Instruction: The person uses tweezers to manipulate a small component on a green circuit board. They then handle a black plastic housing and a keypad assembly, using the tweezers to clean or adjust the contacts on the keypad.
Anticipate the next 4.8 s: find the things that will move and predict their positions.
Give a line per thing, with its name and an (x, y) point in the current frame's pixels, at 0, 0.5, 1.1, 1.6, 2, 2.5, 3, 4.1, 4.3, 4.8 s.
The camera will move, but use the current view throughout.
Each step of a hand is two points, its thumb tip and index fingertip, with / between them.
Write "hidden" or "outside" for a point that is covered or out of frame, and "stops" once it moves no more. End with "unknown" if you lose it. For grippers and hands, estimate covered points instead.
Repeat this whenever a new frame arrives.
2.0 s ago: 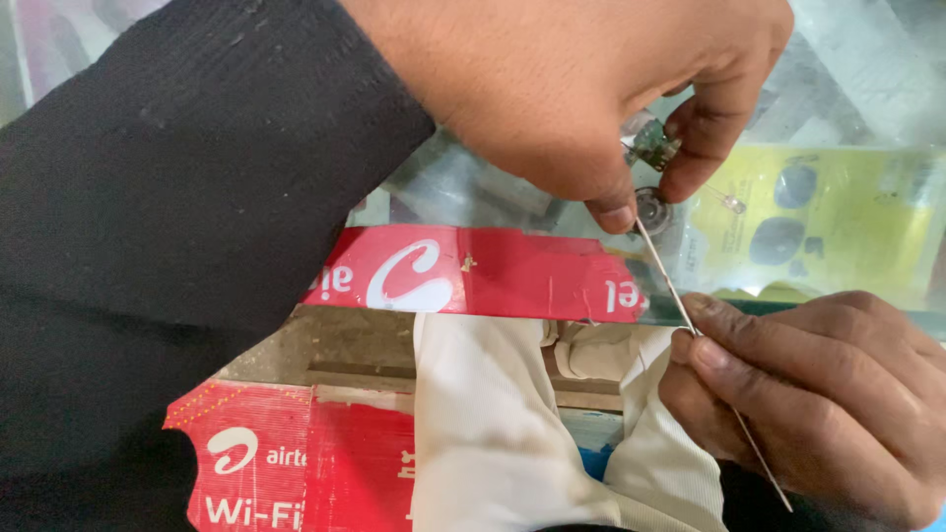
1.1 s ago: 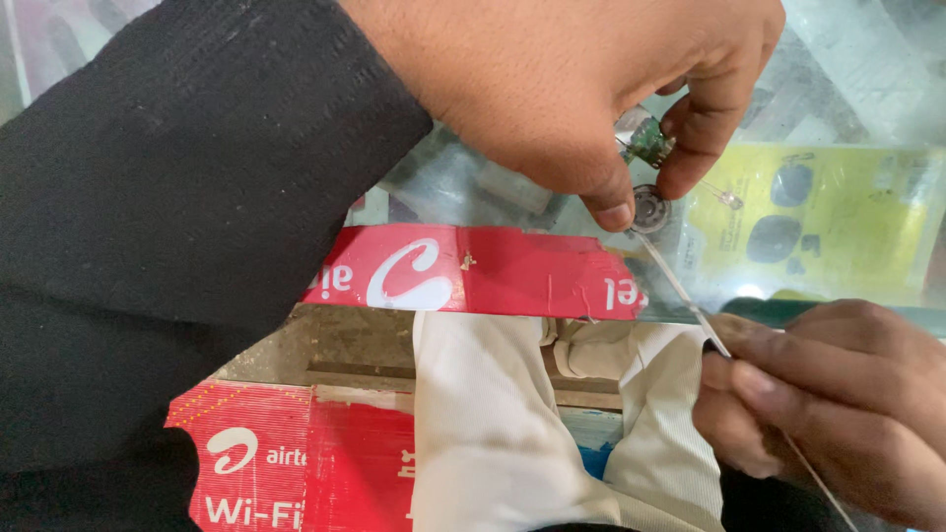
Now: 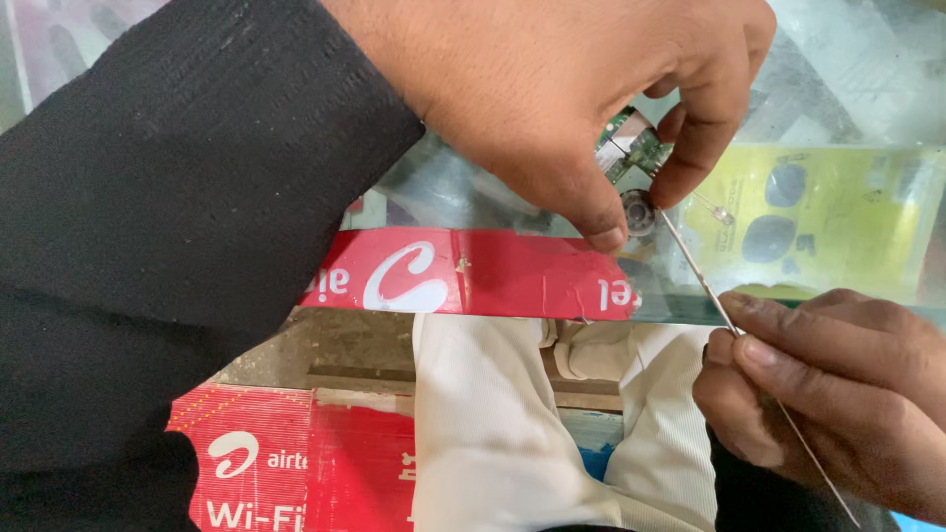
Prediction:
slim metal tweezers: (758, 366) (761, 370) (717, 367) (724, 361) (713, 361) (735, 364) (718, 356) (703, 372) (710, 354) (743, 384)
right hand: (723, 352)/(772, 344) (717, 377)/(768, 431) (682, 337)/(720, 334) (691, 333)/(734, 335) (675, 332)/(714, 334) (692, 321)/(737, 329) (682, 329)/(722, 327) (677, 345)/(708, 341) (685, 332)/(723, 334) (687, 334)/(739, 342)

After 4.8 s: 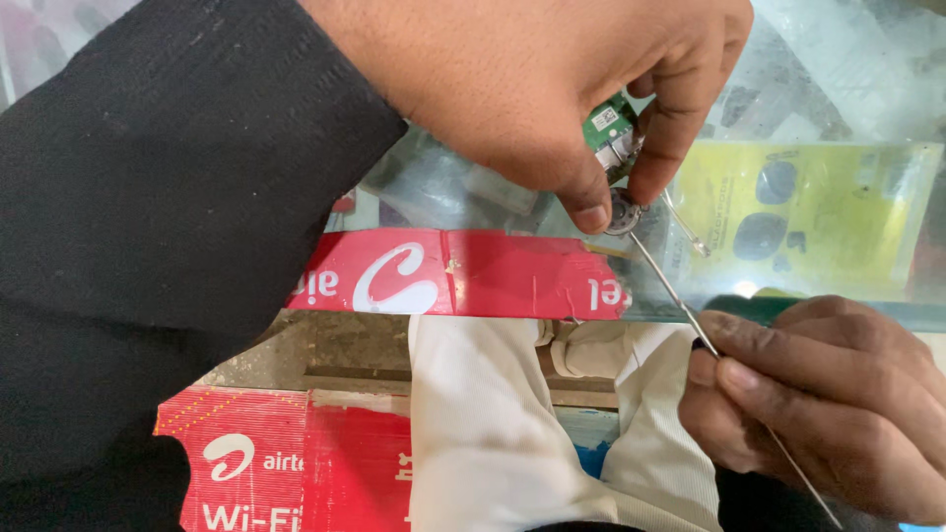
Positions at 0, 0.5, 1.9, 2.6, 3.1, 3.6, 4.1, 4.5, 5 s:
slim metal tweezers: (736, 381) (728, 376) (702, 366) (710, 384) (943, 384) (834, 270) (781, 217) (788, 212) (803, 204)
green circuit board with round speaker: (606, 127) (606, 127) (614, 124) (609, 126) (592, 104) stops
left hand: (610, 251)/(634, 194) (612, 241)/(630, 186) (594, 227)/(635, 186) (590, 236)/(632, 195) (590, 234)/(661, 167) (662, 167)/(626, 80) (573, 378)/(563, 362) (636, 316)/(593, 282) (639, 454)/(611, 411)
right hand: (680, 331)/(731, 339) (685, 316)/(740, 331) (681, 339)/(704, 336) (671, 363)/(700, 356) (770, 428)/(805, 417) (743, 281)/(801, 250) (742, 222)/(757, 169) (755, 174)/(790, 123) (778, 182)/(810, 141)

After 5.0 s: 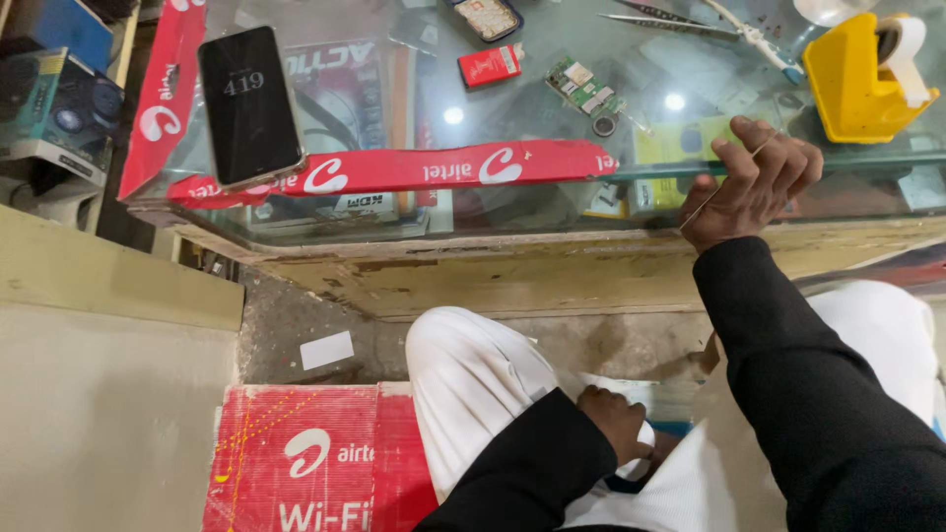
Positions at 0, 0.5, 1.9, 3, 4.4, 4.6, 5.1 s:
slim metal tweezers: (726, 183) (768, 214) (773, 226) (756, 262) (707, 241) stops
green circuit board with round speaker: (582, 90) (582, 90) (601, 104) stops
left hand: (673, 452)/(638, 421) (636, 384)/(628, 372) (659, 204)/(610, 158) (579, 161)/(573, 142) (590, 154)/(575, 143) stops
right hand: (705, 171)/(717, 146) (734, 228)/(737, 190) (726, 226)/(757, 192) (720, 262)/(709, 244) (682, 249)/(691, 216) stops

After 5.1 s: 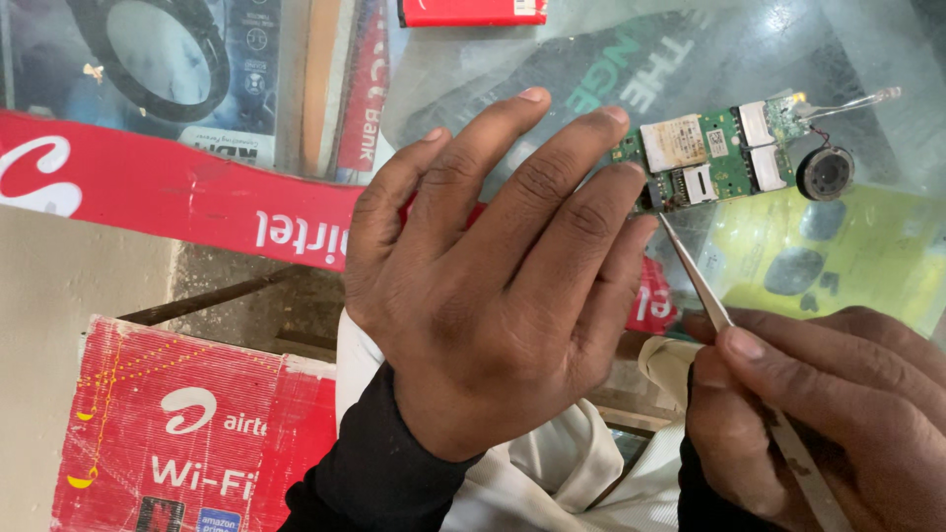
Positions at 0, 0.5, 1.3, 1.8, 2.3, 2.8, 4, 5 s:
slim metal tweezers: (755, 380) (766, 384) (763, 380) (767, 379) (758, 375) (768, 398) (759, 393) (874, 289)
green circuit board with round speaker: (709, 152) (707, 151) (709, 153) (709, 154) (707, 155) (707, 153) (705, 154) (677, 151)
left hand: (638, 207)/(620, 178) (635, 212)/(620, 184) (635, 212)/(621, 184) (634, 215)/(619, 187) (633, 215)/(618, 187) (645, 215)/(612, 168) (599, 236)/(615, 203) (602, 214)/(521, 174)
right hand: (706, 362)/(753, 330) (712, 361)/(762, 336) (700, 345)/(751, 321) (724, 366)/(768, 341) (715, 362)/(751, 339) (747, 385)/(767, 358) (716, 367)/(775, 345) (846, 335)/(848, 279)

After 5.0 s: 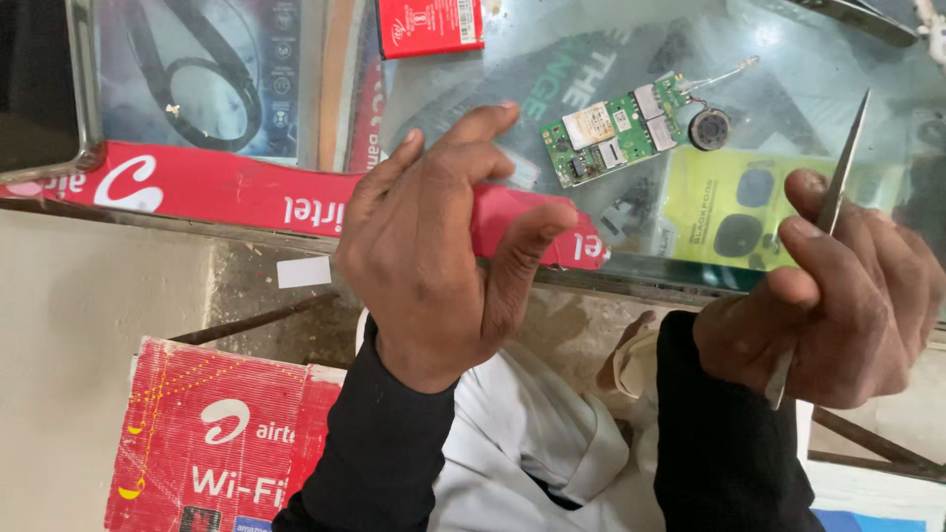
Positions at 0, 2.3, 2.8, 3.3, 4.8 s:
slim metal tweezers: (820, 248) (741, 289) (737, 290) (731, 294) (843, 177)
black plastic housing: hidden hidden hidden outside (644, 71)
right hand: (799, 290)/(800, 244) (679, 300)/(707, 289) (673, 294)/(703, 287) (668, 298)/(693, 298) (708, 252)/(789, 198)

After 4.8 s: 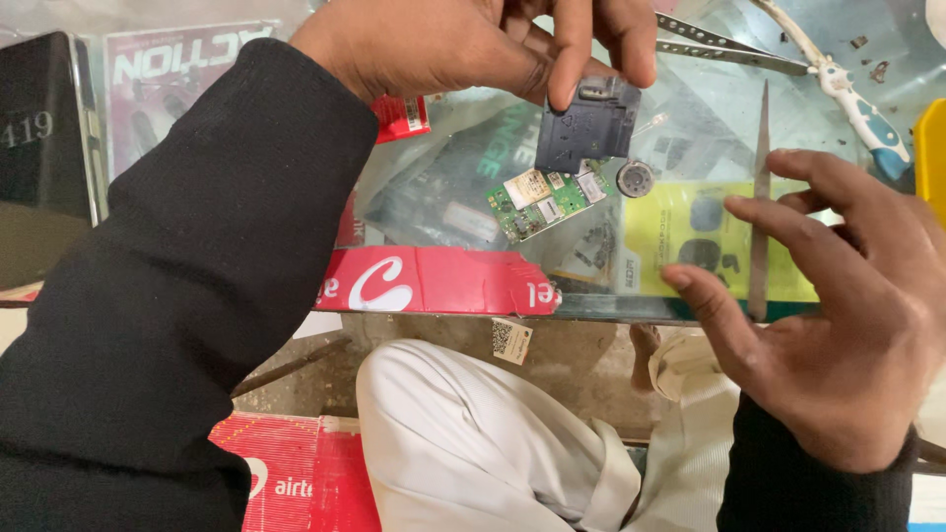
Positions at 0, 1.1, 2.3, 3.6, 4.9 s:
black plastic housing: (587, 123) (642, 134) (621, 79) (652, 153) (648, 159)
left hand: (583, 101)/(557, 94) (619, 127)/(682, 84) (641, 44)/(688, 39) (619, 165)/(695, 99) (629, 121)/(654, 93)
right hand: (682, 274)/(747, 217) (677, 213)/(717, 135) (695, 189)/(695, 150) (683, 201)/(704, 180) (694, 203)/(668, 205)

